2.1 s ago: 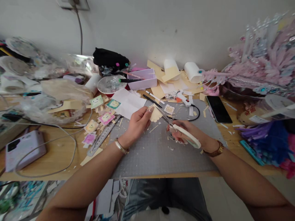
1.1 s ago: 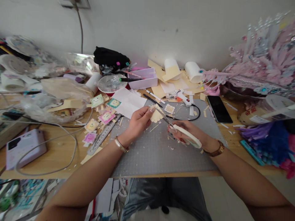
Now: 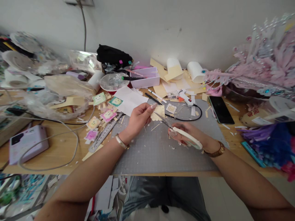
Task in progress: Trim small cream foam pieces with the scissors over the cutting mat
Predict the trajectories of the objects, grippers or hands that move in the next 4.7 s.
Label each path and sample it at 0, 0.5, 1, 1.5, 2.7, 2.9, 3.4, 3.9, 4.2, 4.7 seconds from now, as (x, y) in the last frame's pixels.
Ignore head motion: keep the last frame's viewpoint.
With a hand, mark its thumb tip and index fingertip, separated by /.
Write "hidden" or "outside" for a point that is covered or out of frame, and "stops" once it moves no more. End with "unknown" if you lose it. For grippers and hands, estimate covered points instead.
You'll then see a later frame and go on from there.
white-handled scissors: (177, 130) (187, 114) (191, 114) (191, 115) (189, 114) (190, 114) (190, 113) (184, 120) (184, 121) (183, 123)
small cream foam piece: (158, 113) (159, 108) (169, 115) (168, 115) (169, 122) (170, 122) (167, 120) (166, 121) (160, 113) (155, 111)
left hand: (157, 105)/(151, 115) (157, 106)/(152, 108) (168, 117)/(159, 117) (166, 118)/(159, 118) (166, 125)/(164, 126) (164, 124)/(163, 127) (171, 121)/(163, 121) (171, 122)/(167, 120) (164, 114)/(162, 112) (159, 109)/(156, 110)
right hand: (168, 136)/(170, 135) (176, 120)/(178, 115) (178, 117)/(181, 113) (178, 117)/(180, 113) (176, 119)/(181, 113) (178, 118)/(182, 113) (179, 115)/(182, 112) (175, 122)/(180, 114) (175, 127)/(175, 121) (177, 130)/(174, 123)

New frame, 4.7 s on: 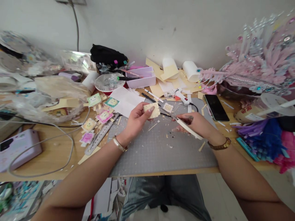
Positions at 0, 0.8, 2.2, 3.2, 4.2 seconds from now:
white-handled scissors: (180, 122) (180, 121) (180, 116) (191, 115) (178, 123)
small cream foam piece: (152, 110) (151, 111) (150, 109) (156, 113) (158, 117)
left hand: (155, 109)/(153, 109) (155, 109)/(152, 109) (153, 107)/(152, 108) (159, 113)/(158, 113) (162, 116)/(160, 117)
right hand: (174, 129)/(171, 122) (175, 127)/(173, 118) (176, 123)/(177, 111) (182, 116)/(177, 113) (169, 131)/(169, 127)

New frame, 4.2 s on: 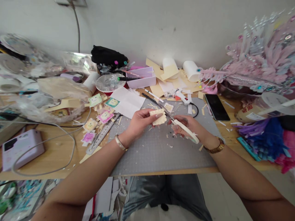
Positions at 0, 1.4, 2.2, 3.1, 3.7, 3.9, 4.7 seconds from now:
small cream foam piece: (158, 117) (158, 117) (158, 114) (155, 112) (154, 110) stops
left hand: (162, 115)/(160, 116) (162, 116)/(161, 116) (162, 118)/(161, 116) (161, 115)/(156, 117) (158, 112)/(154, 111) (156, 109)/(153, 109) (153, 106)/(151, 106)

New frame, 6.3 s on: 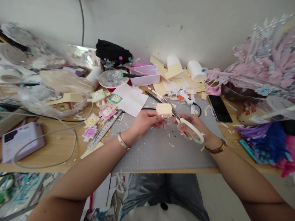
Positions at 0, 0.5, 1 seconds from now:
white-handled scissors: (182, 121) (182, 121) (185, 113)
right hand: (174, 127)/(176, 126) (171, 128)/(176, 126) (180, 115)/(179, 116)

